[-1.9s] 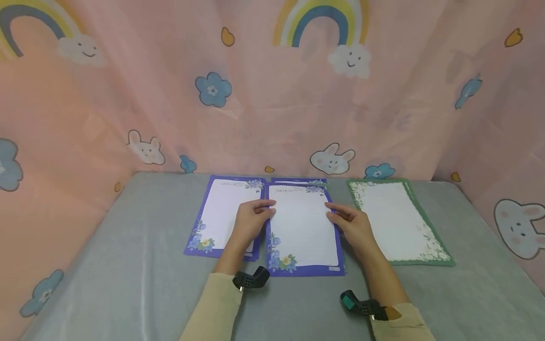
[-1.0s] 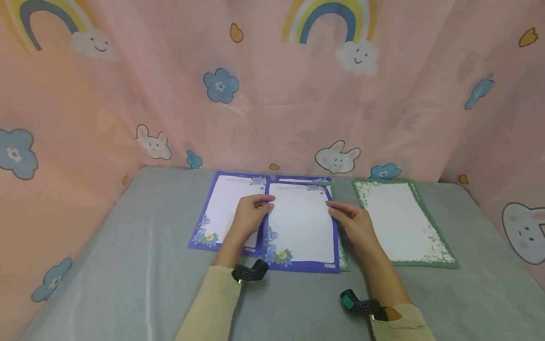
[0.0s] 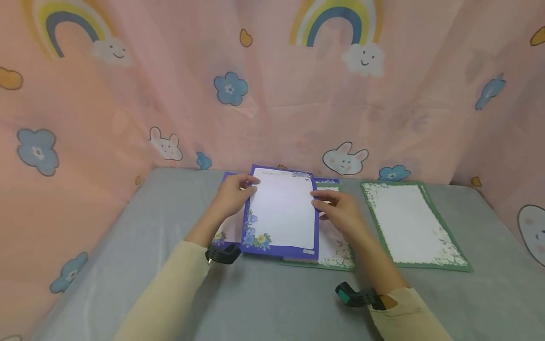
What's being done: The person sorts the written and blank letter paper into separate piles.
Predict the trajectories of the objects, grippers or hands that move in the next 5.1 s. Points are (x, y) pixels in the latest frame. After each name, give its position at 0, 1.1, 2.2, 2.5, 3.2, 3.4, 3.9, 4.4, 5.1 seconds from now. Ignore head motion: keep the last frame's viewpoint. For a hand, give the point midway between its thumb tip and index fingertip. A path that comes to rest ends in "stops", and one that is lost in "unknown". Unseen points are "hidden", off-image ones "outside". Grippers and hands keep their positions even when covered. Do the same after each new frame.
purple-bordered written letter paper: (282, 211) (246, 211) (242, 208) stops
green-bordered blank letter paper: (329, 237) (329, 237) (329, 237) (329, 237) (329, 237) (329, 237) (329, 237) (329, 237) (324, 223)
left hand: (265, 185) (242, 183) (237, 193) (237, 196) (233, 195) (239, 191) (267, 194) (282, 196) (298, 220)
right hand: (320, 197) (283, 203) (271, 206) (271, 206) (282, 205) (294, 205) (335, 203) (353, 206) (352, 214)

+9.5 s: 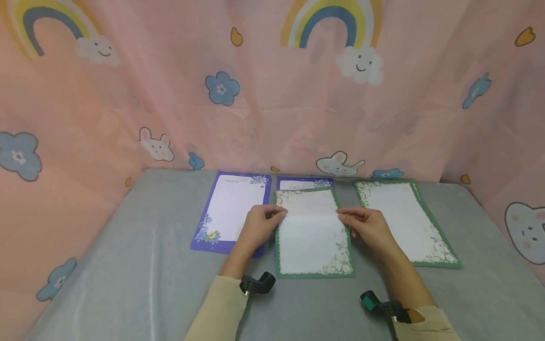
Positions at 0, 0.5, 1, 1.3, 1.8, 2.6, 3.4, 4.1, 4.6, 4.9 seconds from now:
green-bordered blank letter paper: (311, 230) (311, 229) (318, 227) (322, 224) (334, 229) (368, 229) (392, 226) (397, 222) stops
left hand: (293, 212) (293, 211) (299, 207) (305, 205) (319, 208) (349, 209) (371, 210) (376, 211) (382, 217) (384, 216)
right hand: (346, 212) (346, 212) (353, 206) (357, 207) (369, 216) (405, 213) (425, 211) (429, 211) stops

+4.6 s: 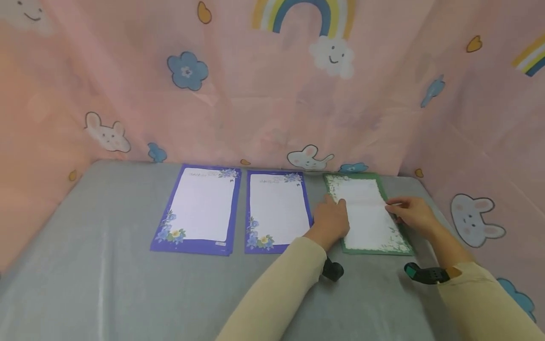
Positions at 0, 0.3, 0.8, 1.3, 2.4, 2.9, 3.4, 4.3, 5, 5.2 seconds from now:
left hand: (350, 209) (352, 209) (350, 209) (356, 210) (354, 216) (354, 216) (351, 216) (343, 213) (292, 199) (282, 195)
right hand: (392, 204) (393, 205) (393, 205) (393, 205) (389, 208) (387, 209) (391, 208) (392, 211) (359, 197) (353, 194)

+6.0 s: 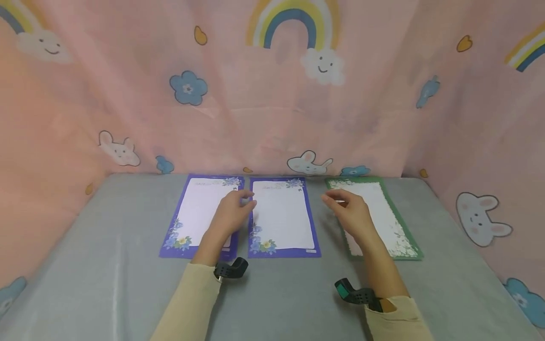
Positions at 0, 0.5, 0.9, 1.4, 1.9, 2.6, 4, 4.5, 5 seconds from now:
left hand: (263, 197) (264, 204) (263, 203) (265, 205) (266, 206) (269, 209) (270, 207) (270, 210) (265, 209)
right hand: (331, 195) (320, 206) (316, 210) (316, 211) (319, 209) (314, 207) stops

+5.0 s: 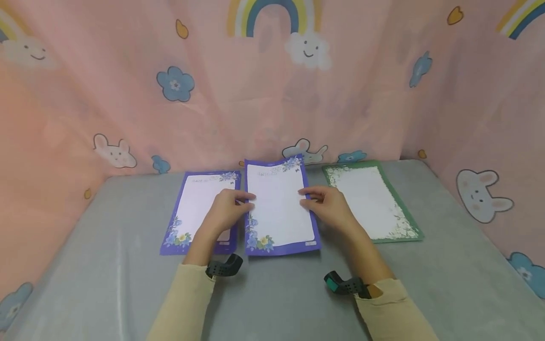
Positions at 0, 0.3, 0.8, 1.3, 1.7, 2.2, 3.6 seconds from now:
purple-bordered written letter paper: (278, 206) (265, 210) (238, 209) (217, 205) (210, 207) (207, 207) (206, 210)
left hand: (262, 201) (249, 206) (225, 203) (203, 199) (195, 201) (193, 200) (192, 209)
right hand: (308, 196) (295, 201) (269, 201) (250, 201) (243, 205) (239, 205) (241, 211)

